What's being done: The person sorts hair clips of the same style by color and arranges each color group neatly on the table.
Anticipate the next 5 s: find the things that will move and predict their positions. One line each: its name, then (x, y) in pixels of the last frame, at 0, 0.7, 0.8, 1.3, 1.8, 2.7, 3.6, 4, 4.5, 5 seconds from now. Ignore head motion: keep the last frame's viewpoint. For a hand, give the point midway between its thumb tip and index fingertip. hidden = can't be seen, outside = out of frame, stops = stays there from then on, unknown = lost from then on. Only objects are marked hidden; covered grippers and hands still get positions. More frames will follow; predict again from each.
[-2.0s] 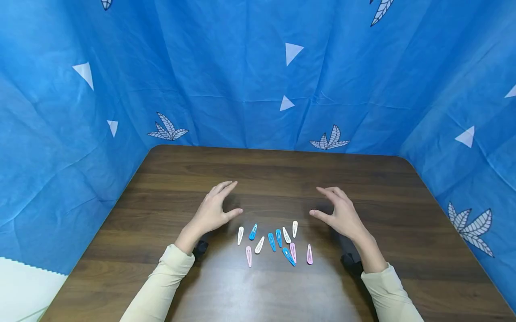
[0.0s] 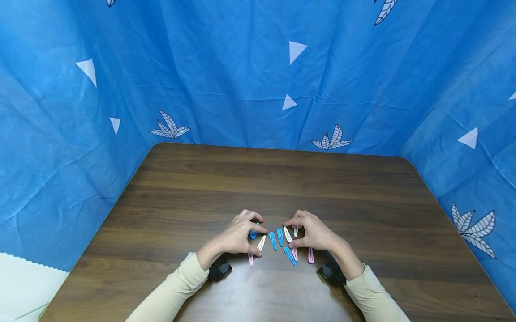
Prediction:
white hair clip: (261, 243) (262, 242) (262, 242) (260, 228) (250, 179) stops
white hair clip: (288, 234) (288, 234) (288, 234) (290, 225) (282, 183) (260, 177) (258, 181) stops
left hand: (264, 247) (264, 247) (264, 247) (262, 232) (251, 182) stops
right hand: (285, 238) (285, 239) (285, 238) (288, 230) (281, 186) (259, 179) (256, 183) (258, 182) (247, 223) (239, 235)

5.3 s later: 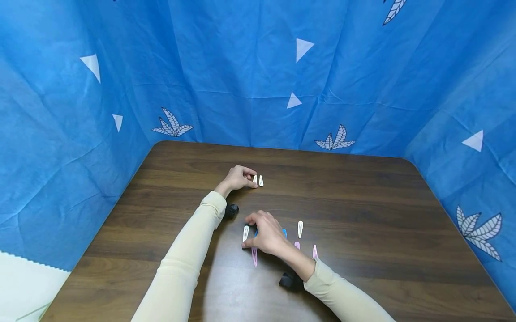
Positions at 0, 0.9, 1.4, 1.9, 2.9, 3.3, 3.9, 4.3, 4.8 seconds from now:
white hair clip: (246, 233) (245, 231) (266, 189) (269, 174) (268, 179) stops
right hand: (242, 237) (242, 236) (264, 191) (267, 175) (267, 181) (269, 180) (295, 209) (300, 226) (300, 232)

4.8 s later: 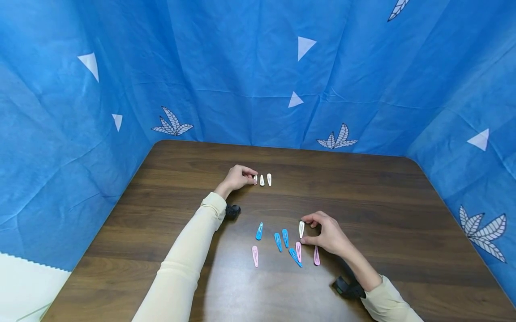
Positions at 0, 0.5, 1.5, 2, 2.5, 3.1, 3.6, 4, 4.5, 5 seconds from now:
white hair clip: (302, 229) (302, 229) (300, 218) (293, 180) (282, 175) (276, 178) stops
left hand: (256, 179) (256, 179) (256, 179) (256, 179) (256, 180) (256, 180) (256, 180) (256, 179) (256, 178) (261, 198)
right hand: (301, 233) (301, 233) (300, 223) (292, 183) (281, 176) (276, 180) (275, 182) (275, 182) (279, 181) (285, 216)

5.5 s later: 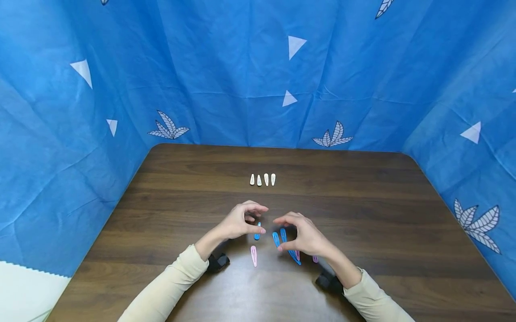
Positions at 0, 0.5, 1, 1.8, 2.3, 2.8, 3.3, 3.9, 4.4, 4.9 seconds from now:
blue hair clip: (257, 233) (258, 230) (258, 231) (249, 198) stops
blue hair clip: (277, 240) (276, 241) (277, 240) (266, 195) (259, 194) stops
left hand: (266, 221) (262, 230) (261, 233) (250, 199) stops
right hand: (275, 238) (274, 245) (273, 246) (264, 198) (257, 197) (257, 197) (257, 197) (271, 197) (286, 226) (284, 238)

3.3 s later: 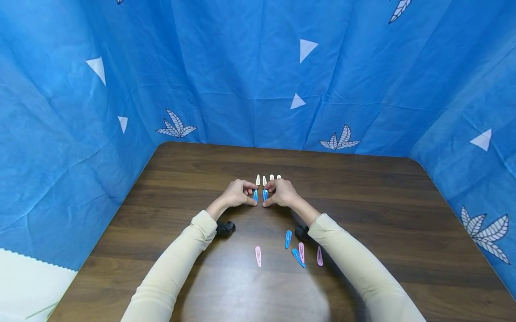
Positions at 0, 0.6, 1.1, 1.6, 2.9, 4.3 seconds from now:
blue hair clip: (288, 239) (288, 239) (288, 239) (288, 239) (286, 233) (274, 195)
right hand: (262, 198) (277, 198) (292, 228) (289, 239) (285, 237) (272, 198)

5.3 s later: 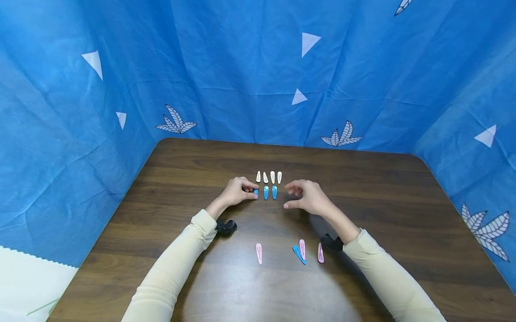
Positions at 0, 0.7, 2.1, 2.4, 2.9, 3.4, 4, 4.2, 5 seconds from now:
blue hair clip: (298, 255) (300, 254) (294, 240) (293, 216) (286, 188) (284, 190) stops
right hand: (285, 199) (300, 258) (293, 244) (292, 220) (285, 192) (282, 191) (281, 196) (281, 196) (307, 217)

